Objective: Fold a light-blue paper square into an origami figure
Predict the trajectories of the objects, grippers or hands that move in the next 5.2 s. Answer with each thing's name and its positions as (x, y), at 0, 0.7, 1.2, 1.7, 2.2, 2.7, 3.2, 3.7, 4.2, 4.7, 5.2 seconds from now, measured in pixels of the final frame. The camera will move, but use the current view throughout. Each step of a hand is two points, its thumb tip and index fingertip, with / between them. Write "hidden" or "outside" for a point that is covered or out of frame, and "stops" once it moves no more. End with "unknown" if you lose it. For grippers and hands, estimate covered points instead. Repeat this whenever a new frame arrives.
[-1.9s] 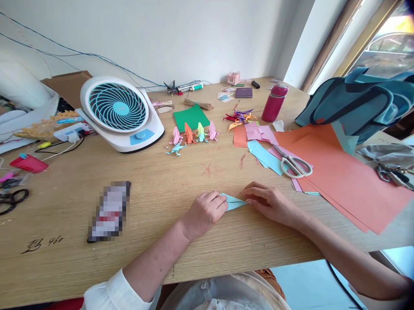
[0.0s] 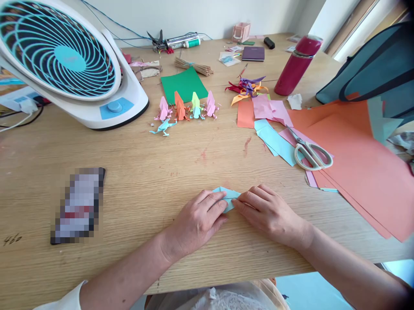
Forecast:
left hand: (225, 214)/(230, 208) (222, 210)/(226, 208) (223, 215)/(226, 213) (222, 214)/(222, 217) (222, 212)/(223, 215) (221, 214)/(224, 213) (223, 213)/(223, 214) (221, 208)/(224, 210) (219, 206)/(222, 209) (223, 205)/(223, 210) (223, 207)/(223, 211)
right hand: (242, 208)/(236, 208) (236, 208)/(232, 210) (238, 210)/(231, 212) (238, 213)/(230, 214) (238, 210)/(236, 217) (239, 211)/(234, 214) (238, 208)/(235, 213) (237, 205)/(234, 210) (237, 204)/(234, 209) (240, 203)/(238, 208) (242, 203)/(241, 209)

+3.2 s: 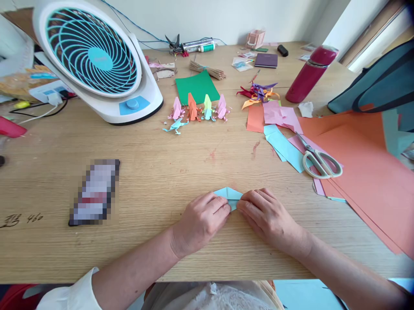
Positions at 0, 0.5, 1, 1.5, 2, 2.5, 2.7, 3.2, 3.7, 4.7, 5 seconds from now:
left hand: (229, 212)/(229, 213) (228, 207)/(230, 209) (225, 204)/(228, 208) (229, 204)/(229, 209) (229, 206)/(229, 210) (227, 203)/(227, 207) stops
right hand: (244, 208)/(240, 213) (243, 205)/(240, 210) (243, 204)/(240, 209) (246, 203)/(244, 208) (248, 204)/(246, 210) (247, 203)/(247, 208) (248, 203)/(247, 208) (252, 204)/(251, 208) (256, 204)/(254, 209) (259, 202)/(256, 207) (259, 203)/(256, 207)

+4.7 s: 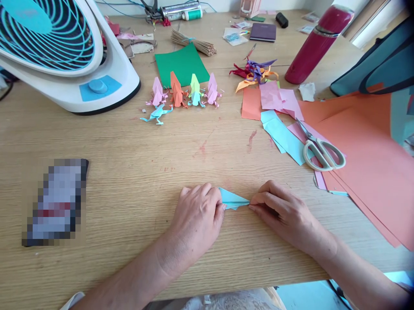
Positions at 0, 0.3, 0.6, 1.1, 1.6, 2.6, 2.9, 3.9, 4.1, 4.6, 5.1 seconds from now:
light-blue folded origami paper: (227, 200) (227, 200) (227, 200) (227, 200) (226, 199) (225, 198) (222, 199) stops
left hand: (218, 203)/(218, 210) (217, 203)/(218, 210) (218, 203)/(218, 210) (217, 203)/(217, 210) (218, 201)/(218, 210) (217, 202)/(217, 208) (212, 204)/(214, 211) (211, 226)/(220, 210) (213, 227)/(219, 216) stops
right hand: (256, 203)/(253, 208) (257, 204)/(253, 208) (256, 203)/(252, 207) (255, 205)/(250, 209) (253, 218)/(232, 208) (245, 224)/(230, 216) (246, 224)/(228, 213) (241, 223)/(226, 213) (241, 223)/(230, 221) (242, 228)/(232, 222) (250, 216)/(234, 204)

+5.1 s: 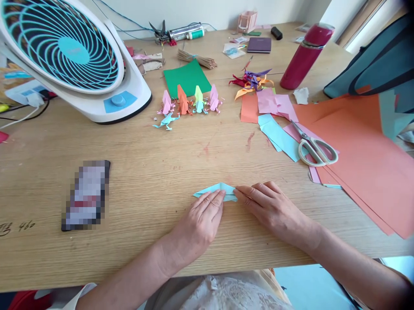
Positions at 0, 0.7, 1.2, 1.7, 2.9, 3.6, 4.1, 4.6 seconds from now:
left hand: (217, 215)/(226, 202) (216, 215)/(228, 202) (218, 217)/(229, 200) (221, 216)/(229, 198) (229, 222)/(233, 199) (223, 223)/(232, 201) (231, 227)/(237, 201) (237, 229)/(238, 200)
right hand: (249, 205)/(235, 196) (248, 212)/(234, 203) (246, 213)/(235, 206) (253, 212)/(238, 200) (252, 213)/(238, 202) (253, 196)/(243, 198) (255, 191)/(244, 195) (256, 191)/(244, 196)

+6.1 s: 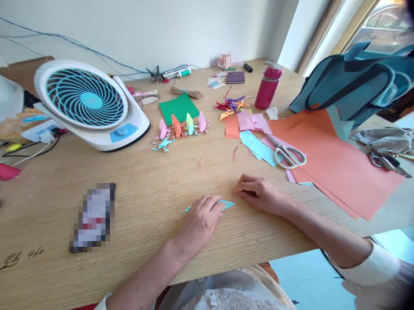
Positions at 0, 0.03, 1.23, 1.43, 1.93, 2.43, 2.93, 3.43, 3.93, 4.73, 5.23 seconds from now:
light-blue folded origami paper: (213, 205) (213, 206) (199, 192) (200, 196) (207, 191) (210, 189) (210, 190) (211, 190) (211, 192) (210, 193) (209, 196)
left hand: (221, 214)/(227, 208) (220, 212)/(226, 209) (199, 167)/(199, 168) (200, 168)/(201, 170) (210, 178)/(202, 161) (215, 182)/(208, 183) (214, 181)/(207, 185) (213, 180)/(209, 184) (212, 180)/(208, 182) (208, 177)/(206, 183) (199, 171)/(202, 181)
right hand: (241, 191)/(234, 196) (241, 191)/(234, 196) (207, 179)/(206, 175) (202, 189)/(204, 189) (208, 185)/(210, 186) (214, 185)/(211, 177) (210, 187)/(220, 194) (206, 188)/(224, 195) (207, 189)/(224, 194) (205, 190)/(223, 195) (204, 194)/(224, 198)

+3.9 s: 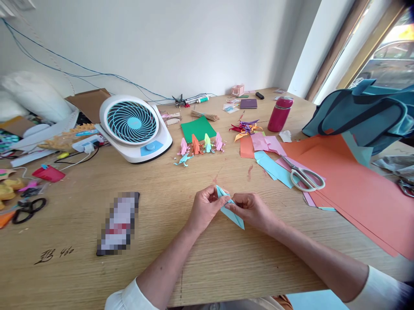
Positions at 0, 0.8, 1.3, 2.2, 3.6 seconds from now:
left hand: (231, 196)/(226, 198) (228, 193)/(225, 199) (219, 186)/(221, 196) (229, 196)/(223, 202) (231, 196)/(221, 202)

